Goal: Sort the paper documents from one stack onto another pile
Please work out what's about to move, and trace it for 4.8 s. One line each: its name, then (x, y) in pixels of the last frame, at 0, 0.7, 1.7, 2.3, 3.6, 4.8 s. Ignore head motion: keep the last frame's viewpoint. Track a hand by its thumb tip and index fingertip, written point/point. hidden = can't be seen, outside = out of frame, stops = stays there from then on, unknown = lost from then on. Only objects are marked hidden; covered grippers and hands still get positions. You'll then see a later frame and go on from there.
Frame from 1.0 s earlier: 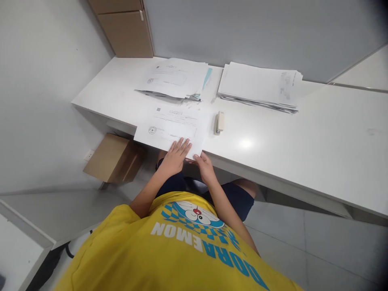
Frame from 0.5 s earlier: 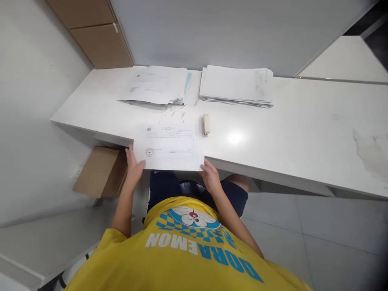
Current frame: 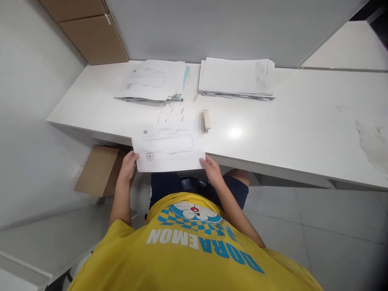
white stamped invoice sheets: (169, 147) (218, 161) (242, 154) (246, 153) (221, 40) (238, 74)
small cream stapler: (206, 120) (206, 120) (206, 117) (202, 117) (201, 114) (208, 120)
left hand: (140, 155)/(139, 154) (179, 145)/(171, 128) (209, 130)/(216, 118) (210, 137)/(213, 117) (205, 135)/(207, 119) (168, 98)/(162, 86)
right hand: (200, 158)/(195, 156) (257, 183)/(253, 178) (290, 170)/(292, 163) (293, 161)/(299, 157) (274, 44)/(278, 29) unknown

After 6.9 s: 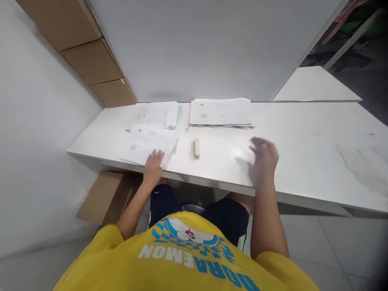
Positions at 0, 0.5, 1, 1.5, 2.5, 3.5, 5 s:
white stamped invoice sheets: (150, 145) (163, 172) (181, 181) (189, 183) (234, 188) (245, 181) (242, 182)
left hand: (157, 168)/(165, 154) (172, 200)/(185, 188) (140, 186)/(141, 177) (158, 183)/(159, 181) (191, 170)/(193, 166) (197, 161)/(204, 151) (201, 167)/(205, 150)

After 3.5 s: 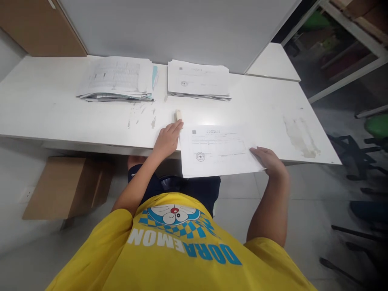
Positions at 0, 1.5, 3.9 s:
white stamped invoice sheets: (219, 150) (217, 152) (197, 83)
left hand: (176, 135)/(183, 123) (181, 141)/(185, 123) (182, 145)/(181, 129)
right hand: (247, 149)/(250, 151) (247, 151)/(249, 155) (218, 81)/(220, 76)

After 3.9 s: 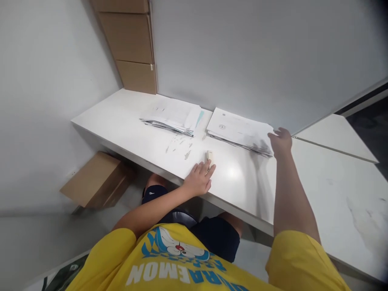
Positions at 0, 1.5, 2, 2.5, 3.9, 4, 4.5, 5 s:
left hand: (210, 181)/(214, 166) (177, 126)/(175, 122) (182, 131)/(177, 117) (178, 123)/(176, 118) (180, 129)/(178, 119) (181, 129)/(178, 119) (179, 126)/(179, 124) (175, 129)/(177, 130)

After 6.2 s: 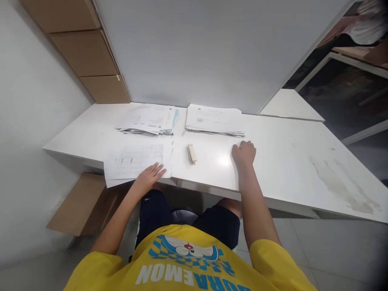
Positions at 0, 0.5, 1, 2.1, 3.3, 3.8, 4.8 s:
white sheets with printed table: (138, 160) (150, 161) (155, 162) (150, 173) (201, 185) (211, 196) (218, 179)
left hand: (151, 176)/(165, 171) (157, 184)/(164, 179) (159, 182)/(168, 168) (157, 190)/(167, 184) (163, 183)/(165, 180) (181, 185)/(176, 177) (185, 179)/(184, 166)
right hand: (235, 145)/(239, 143) (235, 145)/(239, 142) (235, 145)/(239, 142) (226, 163)/(218, 168) (236, 193)/(243, 178) (250, 199)/(254, 184) (257, 184)/(252, 172)

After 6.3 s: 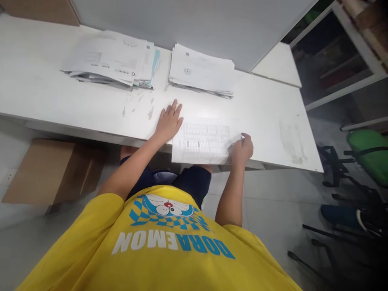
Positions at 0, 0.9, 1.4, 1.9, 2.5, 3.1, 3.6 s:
white sheets with printed table: (206, 141) (206, 102) (206, 81) (203, 82) (201, 80) stops

